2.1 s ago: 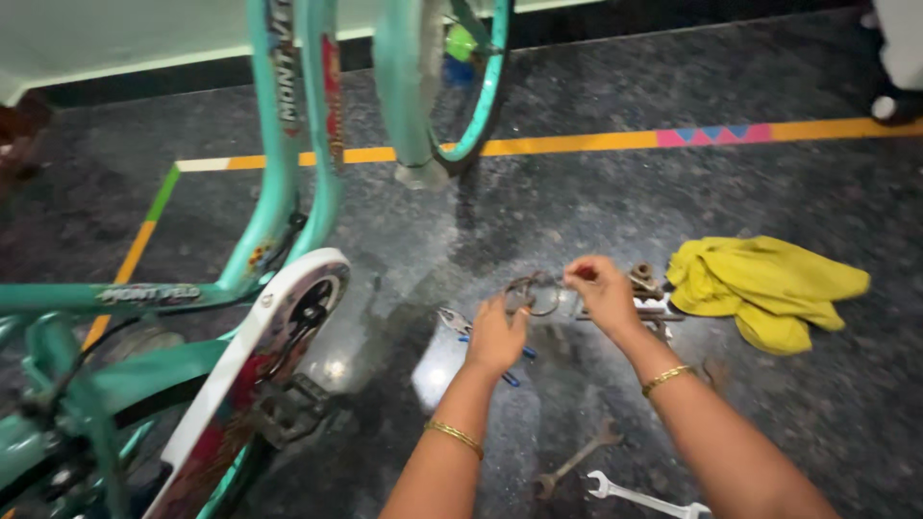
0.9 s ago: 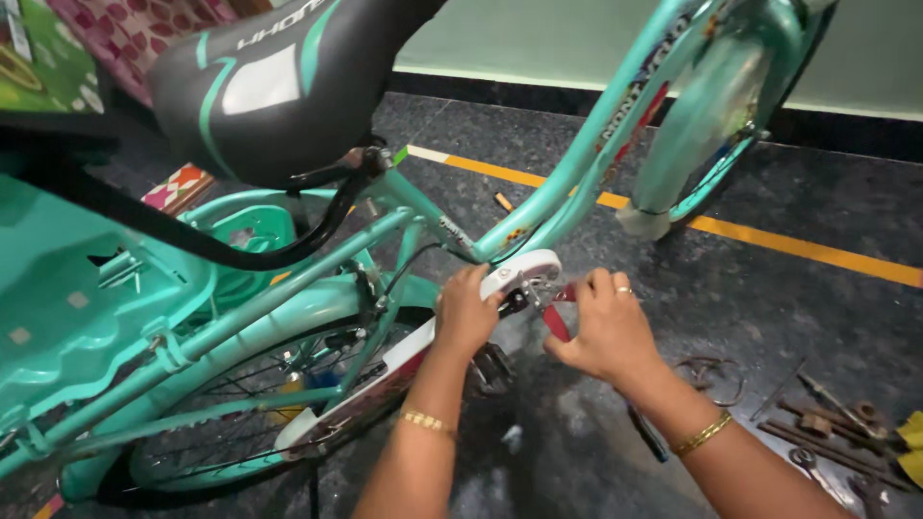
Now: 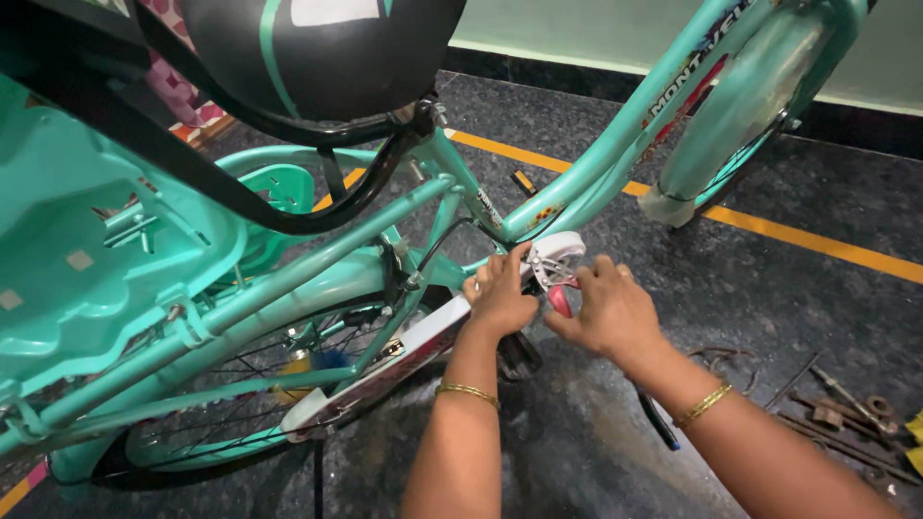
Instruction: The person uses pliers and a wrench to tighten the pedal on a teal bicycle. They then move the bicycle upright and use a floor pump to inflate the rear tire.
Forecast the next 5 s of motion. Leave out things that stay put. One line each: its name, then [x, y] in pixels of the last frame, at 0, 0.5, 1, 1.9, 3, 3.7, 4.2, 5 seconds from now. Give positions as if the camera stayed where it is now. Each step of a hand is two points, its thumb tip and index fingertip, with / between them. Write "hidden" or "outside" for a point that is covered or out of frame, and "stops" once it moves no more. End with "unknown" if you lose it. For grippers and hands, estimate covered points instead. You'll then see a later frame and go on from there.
red-handled pliers: [555, 281] [557, 276] [561, 272] [553, 265] [692, 370] [776, 351] stops
tarnished open-end wrench: outside outside outside outside outside outside [708, 436] [755, 434]
left hand: [528, 304]/[523, 245] [525, 305]/[509, 246] [527, 307]/[506, 247] [541, 304]/[498, 249] [539, 312]/[498, 253] [664, 405]/[656, 337] [669, 414]/[658, 345] [676, 380]/[648, 337]
right hand: [551, 318]/[581, 287] [555, 310]/[579, 288] [563, 302]/[576, 249] [563, 278]/[548, 238] [683, 368]/[690, 352] [744, 514]/[719, 437] [753, 432]/[745, 417] [697, 388]/[702, 378]

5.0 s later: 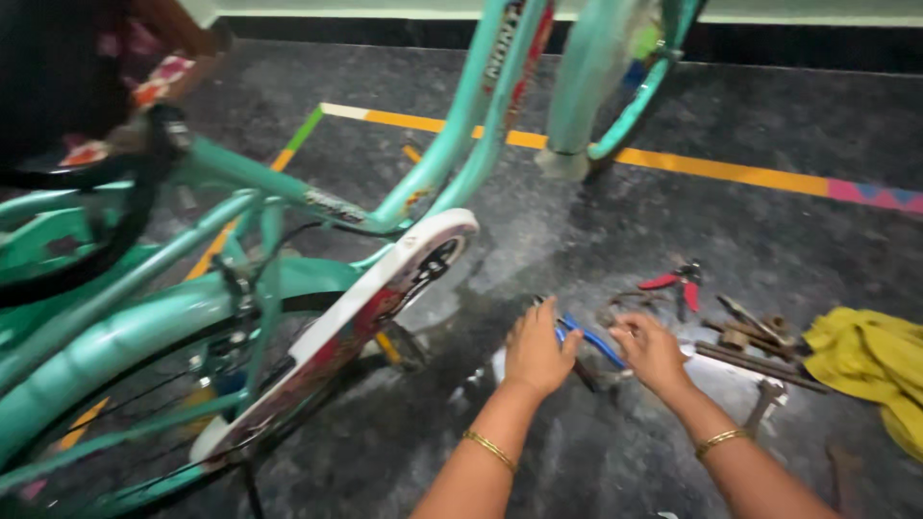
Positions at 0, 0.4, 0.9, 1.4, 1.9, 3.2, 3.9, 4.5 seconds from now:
long silver socket wrench: hidden [471, 317] [477, 303] [467, 293] [424, 335] [481, 312] [434, 357] [483, 330]
left hand: [576, 333]/[549, 296] [456, 301]/[452, 299] [437, 314]/[420, 281] [441, 313]/[423, 273] [428, 323]/[427, 271] [439, 328]/[426, 274] [391, 292]/[382, 279] [391, 289]/[383, 283]
right hand: [615, 334]/[620, 324] [499, 334]/[502, 340] [517, 321]/[518, 313] [503, 308]/[504, 300] [420, 394]/[429, 359] [517, 350]/[511, 341] [478, 384]/[482, 382] [518, 360]/[518, 341]

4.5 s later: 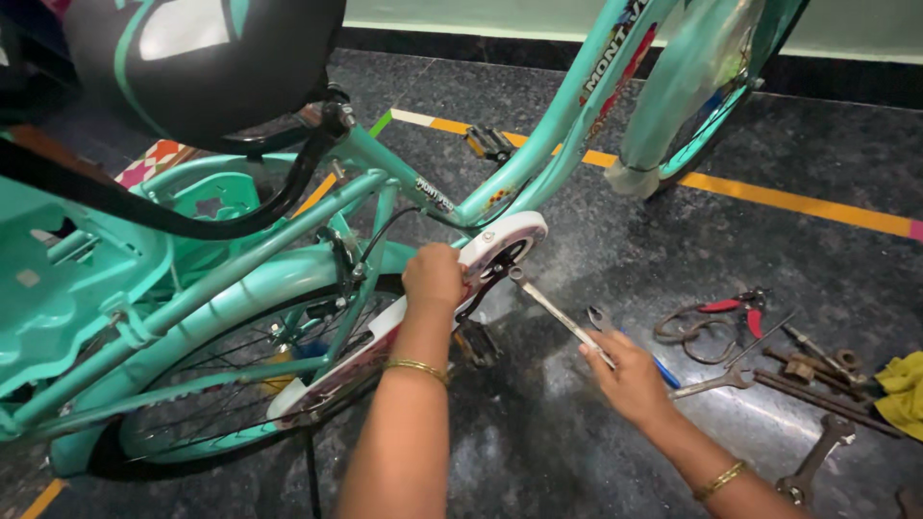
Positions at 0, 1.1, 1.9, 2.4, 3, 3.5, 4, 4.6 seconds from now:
long silver socket wrench: [560, 316] [543, 272] [528, 312] [527, 304] [539, 293] [533, 260] [534, 300] [529, 337]
left hand: [462, 272]/[455, 266] [458, 266]/[449, 262] [453, 262]/[453, 263] [451, 259]/[452, 262] [455, 265]/[453, 261] [507, 304]/[479, 259] [488, 314]/[489, 262] [502, 298]/[502, 264]
right hand: [585, 350]/[585, 333] [579, 280]/[579, 278] [556, 349]/[557, 348] [555, 325]/[562, 328] [567, 307]/[577, 307] [560, 261]/[579, 255] [563, 317]/[573, 319] [547, 362]/[552, 366]

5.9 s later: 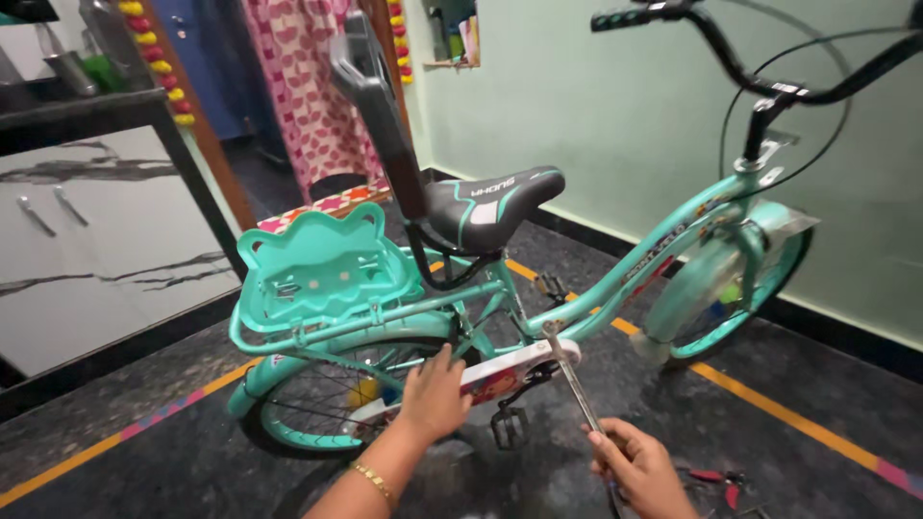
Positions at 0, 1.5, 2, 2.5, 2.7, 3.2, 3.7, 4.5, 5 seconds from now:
long silver socket wrench: [577, 389] [487, 312] [555, 308] [497, 345] [490, 358] [500, 378] [507, 356] [491, 382] [494, 376]
left hand: [470, 398]/[461, 360] [399, 357]/[385, 301] [403, 354]/[396, 304] [412, 354]/[398, 313] [427, 364]/[425, 348] [492, 369]/[496, 364] [505, 357]/[514, 360] [481, 361]/[488, 367] [488, 362]/[494, 366]
right hand: [597, 440]/[587, 436] [521, 331]/[528, 337] [580, 330]/[580, 332] [524, 357]/[528, 361] [515, 371]/[518, 376] [518, 398]/[524, 402] [544, 367]/[556, 355] [510, 418]/[518, 415] [522, 407]/[525, 409]

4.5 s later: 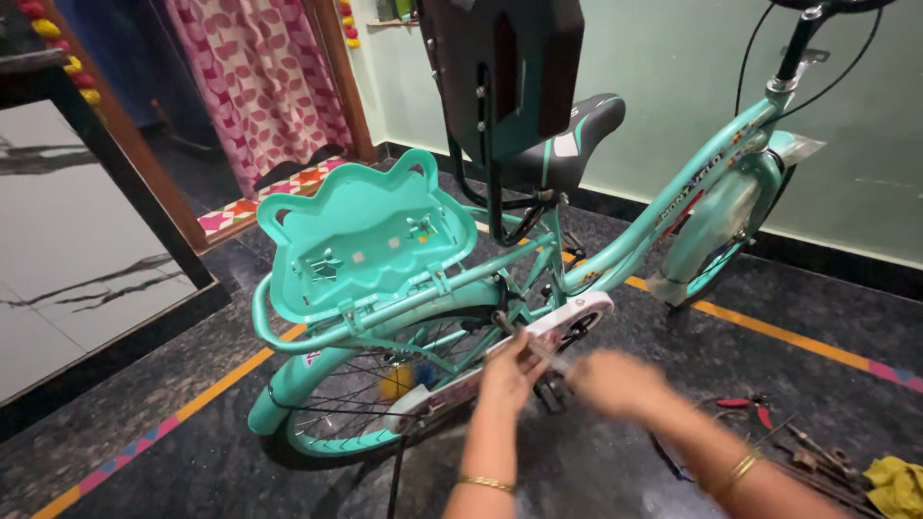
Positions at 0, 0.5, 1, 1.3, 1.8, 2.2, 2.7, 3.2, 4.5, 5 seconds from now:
long silver socket wrench: [541, 349] [538, 343] [553, 327] [554, 329] [523, 354] [547, 328] [506, 358] [535, 338] [565, 320] [661, 302]
left hand: [521, 330]/[528, 335] [527, 330]/[532, 333] [530, 320]/[533, 322] [533, 322]/[538, 325] [512, 334]/[517, 343] [519, 319]/[529, 324] [509, 342]/[510, 342] [518, 326]/[522, 330] [556, 342]/[558, 335] [604, 382]/[589, 348]
right hand: [577, 383]/[581, 378] [577, 370]/[578, 372] [587, 337]/[594, 335] [592, 343]/[594, 339] [549, 396]/[558, 391] [575, 344]/[575, 332] [516, 408]/[516, 396] [564, 365]/[565, 358] [576, 348]/[574, 347] [669, 340]/[661, 334]

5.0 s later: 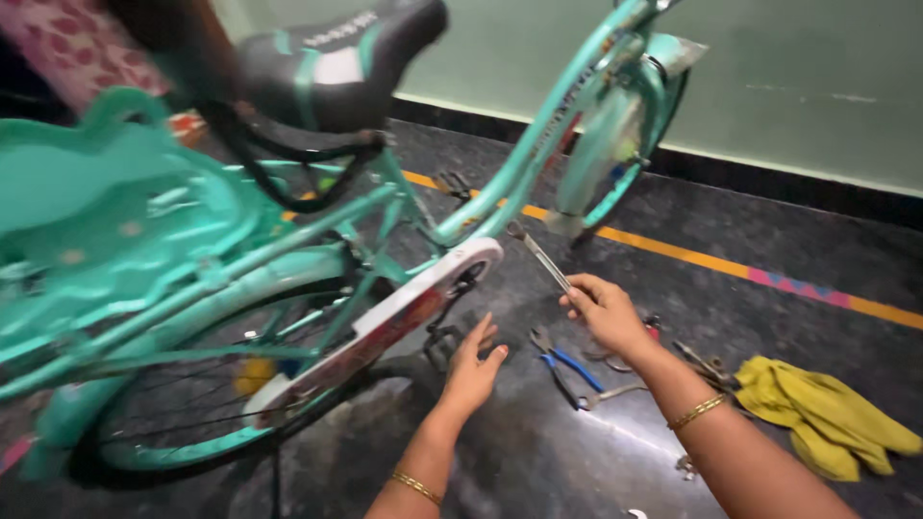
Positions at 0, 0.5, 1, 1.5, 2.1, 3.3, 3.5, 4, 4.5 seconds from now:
long silver socket wrench: [545, 262] [689, 363] [687, 387] [696, 391] [696, 391] [696, 391] [696, 391] [696, 391] hidden
blue-handled pliers: [562, 366] [562, 366] [566, 369] [629, 392] [637, 388] hidden hidden hidden hidden
tarnished open-end wrench: [614, 394] [614, 394] [637, 392] [652, 421] [657, 414] hidden hidden hidden hidden
dark open-end wrench: hidden [701, 458] [701, 458] [701, 458] [695, 433] hidden hidden hidden hidden
yellow cloth: [822, 414] [822, 414] [822, 414] [846, 428] outside hidden hidden hidden hidden
left hand: [505, 350]/[488, 314] [610, 399]/[599, 366] [619, 419]/[609, 403] [640, 452]/[646, 443] [621, 424]/[625, 404] [517, 289]/[519, 243] [501, 222]/[497, 188] [511, 178]/[495, 147] outside
right hand: [570, 295]/[563, 288] [687, 394]/[692, 375] [694, 434]/[690, 407] [777, 449]/[808, 444] [672, 454]/[703, 424] [518, 276]/[523, 222] [499, 216]/[508, 169] [523, 183]/[543, 130] [562, 20]/outside

